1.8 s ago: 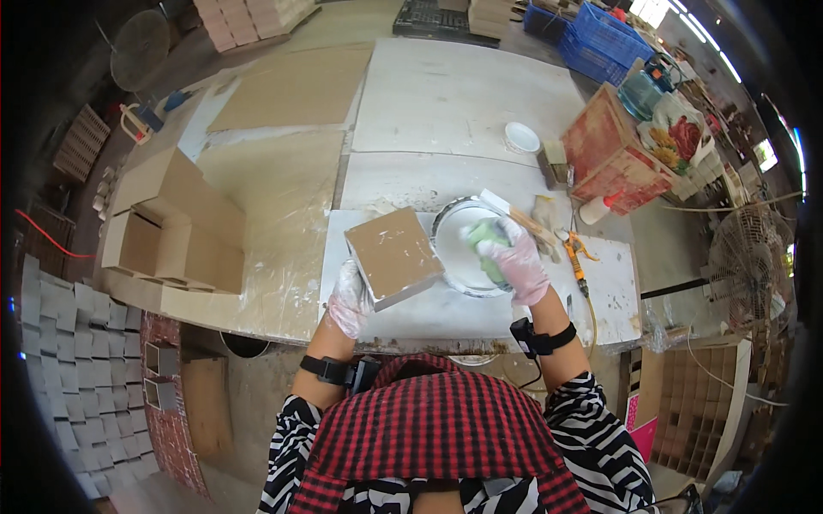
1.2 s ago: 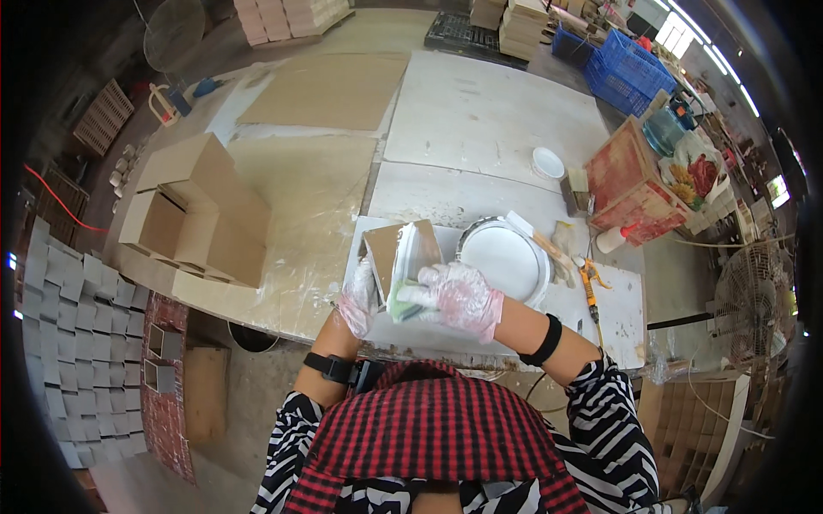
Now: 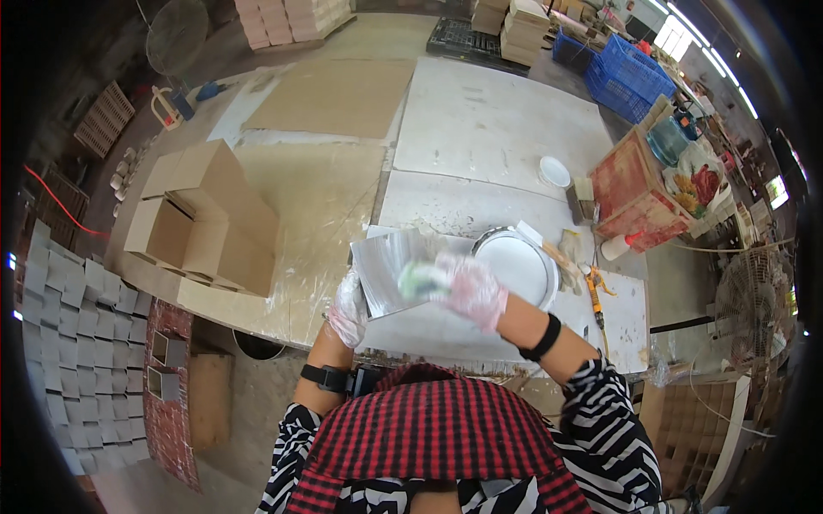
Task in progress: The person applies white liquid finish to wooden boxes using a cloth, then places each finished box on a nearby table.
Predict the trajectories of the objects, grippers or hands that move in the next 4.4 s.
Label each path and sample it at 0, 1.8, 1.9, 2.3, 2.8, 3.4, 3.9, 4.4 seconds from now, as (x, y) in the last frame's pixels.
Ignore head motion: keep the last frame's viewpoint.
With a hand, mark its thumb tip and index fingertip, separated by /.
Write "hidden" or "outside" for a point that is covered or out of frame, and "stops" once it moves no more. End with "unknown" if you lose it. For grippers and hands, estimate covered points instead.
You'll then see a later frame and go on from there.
wooden box coated white: (392, 272) (399, 279) (400, 283) (398, 275) (405, 281) (404, 293) (386, 289) (382, 285)
green cloth: (419, 280) (432, 226) (432, 228) (428, 270) (406, 252) (372, 250) (407, 260) (401, 266)
left hand: (365, 255)/(392, 249) (378, 263)/(399, 255) (377, 265)/(399, 257) (382, 267)/(401, 259) (380, 257)/(403, 253) (374, 265)/(397, 260) (352, 259)/(387, 255) (338, 260)/(372, 254)
right hand: (423, 291)/(410, 276) (427, 219)/(427, 203) (426, 223)/(426, 207) (430, 285)/(424, 260) (410, 270)/(401, 258) (392, 268)/(375, 254) (412, 276)/(398, 261) (413, 292)/(399, 277)

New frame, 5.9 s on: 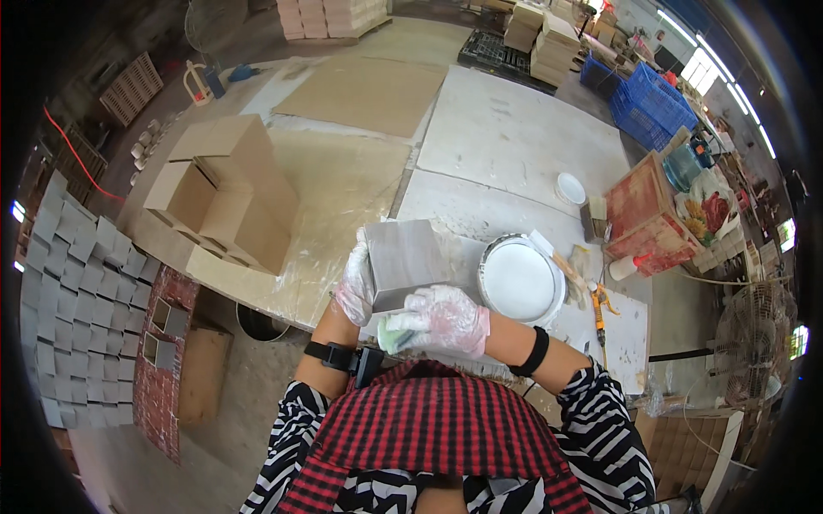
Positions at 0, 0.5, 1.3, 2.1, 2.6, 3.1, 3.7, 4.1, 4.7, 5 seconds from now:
wooden box coated white: (405, 262) (405, 268) (414, 272) (409, 288) (412, 293) (401, 274) (411, 276) (389, 262) (396, 270) (403, 277)
green cloth: (395, 334) (427, 268) (447, 217) (397, 277) (404, 255) (398, 235) (375, 241) (444, 264) (462, 232) (408, 221)
left hand: (365, 230)/(400, 230) (372, 242)/(404, 241) (394, 263)/(414, 258) (388, 268)/(414, 265) (385, 258)/(411, 255) (369, 236)/(396, 232) (371, 243)/(395, 238) (354, 234)/(385, 230) (367, 250)/(393, 245) (376, 244)/(405, 242)
right hand: (412, 330)/(391, 316) (435, 286)/(427, 261) (445, 212)/(449, 196) (403, 282)/(396, 257) (419, 270)/(408, 246) (411, 259)/(403, 234) (391, 271)/(371, 261) (440, 273)/(428, 253) (466, 218)/(463, 204) (414, 240)/(407, 216)

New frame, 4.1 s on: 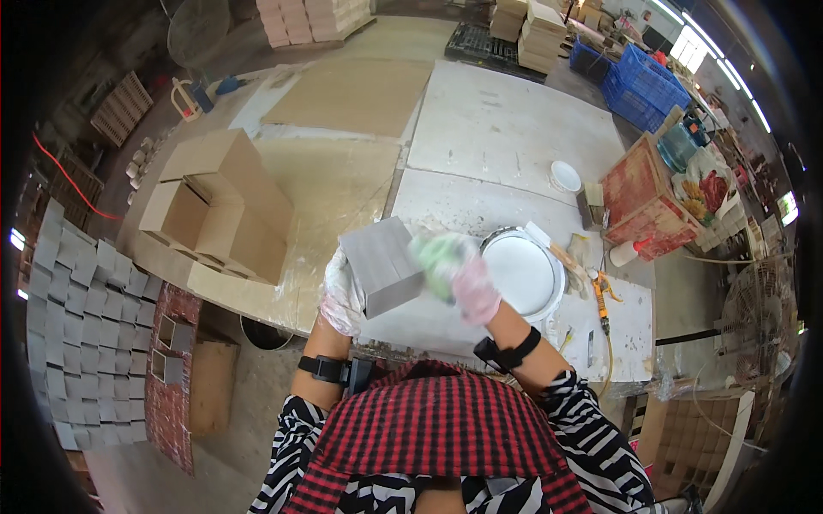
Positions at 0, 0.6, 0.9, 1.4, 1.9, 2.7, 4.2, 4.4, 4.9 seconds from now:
wooden box coated white: (382, 265) (390, 272) (396, 278) (403, 280) (383, 270) (368, 257) (342, 256) (347, 261) (379, 270)
green cloth: (435, 263) (453, 230) (396, 223) (381, 245) (372, 263) (406, 228) (453, 281) (453, 281) (442, 267)
left hand: (345, 239)/(376, 233) (359, 254)/(385, 247) (367, 247)/(396, 243) (378, 243)/(402, 243) (388, 251)/(401, 239) (349, 231)/(374, 223) (305, 240)/(328, 228) (310, 242)/(334, 229) (345, 248)/(368, 240)
right hand: (431, 273)/(418, 253) (455, 216)/(453, 201) (403, 241)/(394, 218) (393, 271)/(383, 254) (390, 284)/(371, 275) (403, 243)/(406, 225) (462, 267)/(454, 251) (461, 268)/(452, 254) (455, 251)/(439, 249)

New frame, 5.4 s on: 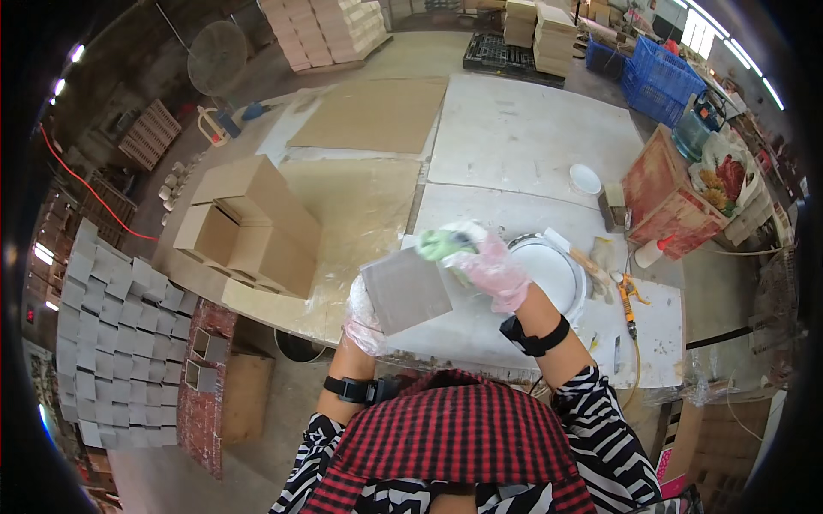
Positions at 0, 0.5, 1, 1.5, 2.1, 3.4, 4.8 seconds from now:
wooden box coated white: (405, 290) (403, 290) (398, 276) (395, 280) (377, 265) (351, 282) (182, 382)
green cloth: (441, 244) (396, 298) (388, 286) (394, 255) (401, 294) (449, 301) (324, 330)
left hand: (374, 266)/(398, 258) (384, 260)/(412, 255) (384, 252)/(406, 245) (373, 250)/(395, 242) (355, 247)/(379, 238) (319, 281)/(335, 265) (182, 402)/(185, 383)
right hand: (446, 259)/(438, 236) (405, 314)/(396, 300) (408, 297)/(393, 286) (410, 272)/(397, 263) (413, 301)/(400, 295) (452, 295)/(446, 279) (317, 319)/(321, 311)

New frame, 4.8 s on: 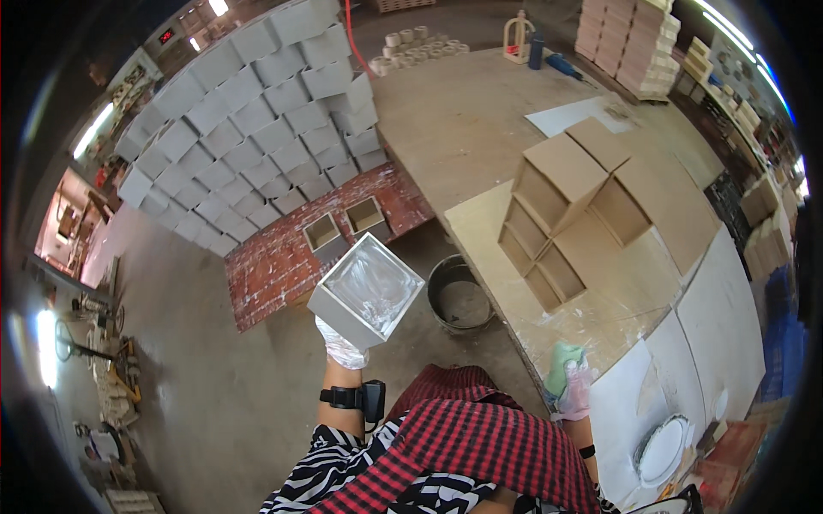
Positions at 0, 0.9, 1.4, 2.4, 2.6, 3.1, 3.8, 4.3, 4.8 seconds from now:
wooden box coated white: (366, 290) (287, 262) (294, 252) stops
green cloth: (561, 370) (461, 317) (455, 321) (566, 445) (566, 445) (581, 439) (597, 403) (615, 418) (625, 465)
plain brown wooden box: (558, 180) (558, 180) (558, 180) (558, 180) (558, 180) (558, 186) (563, 202) (654, 297) (644, 396)
left hand: (322, 291)/(344, 272) (303, 259)/(301, 257) (301, 258)/(299, 249) (539, 208)/(547, 193) (579, 172)/(586, 160) (609, 169)/(598, 165) (614, 192)/(592, 193) (694, 251)/(678, 251) (647, 372)/(651, 371)
right hand: (570, 361)/(568, 348) (460, 315)/(457, 307) (450, 322)/(452, 306) (578, 441)/(580, 430) (580, 443)/(583, 431) (595, 437)/(597, 428) (611, 405)/(610, 396) (626, 412)/(625, 402) (630, 466)/(637, 456)

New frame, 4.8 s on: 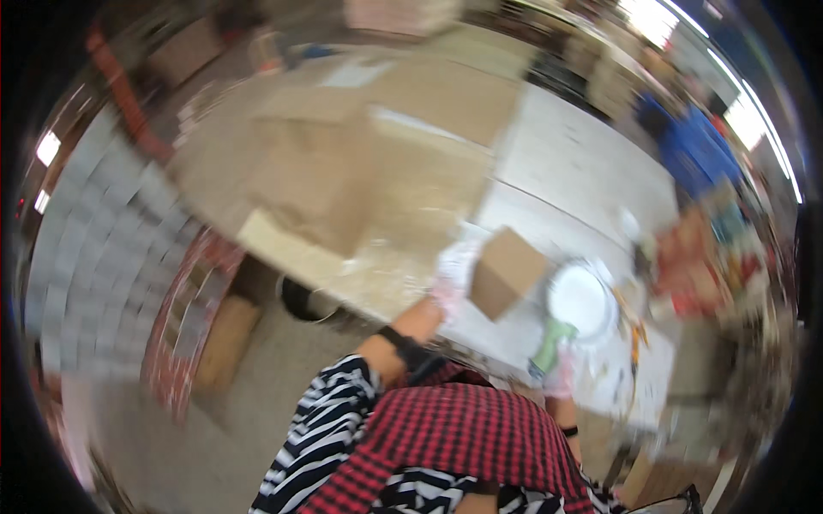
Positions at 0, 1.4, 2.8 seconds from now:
green cloth: (550, 347) (508, 306) (477, 321)
plain brown wooden box: (507, 272) (486, 308) (492, 320)
left hand: (477, 248)/(486, 245) (461, 266)/(469, 283) (462, 274)/(467, 287)
right hand: (554, 345)/(559, 332) (500, 302)/(512, 300) (488, 333)/(476, 318)

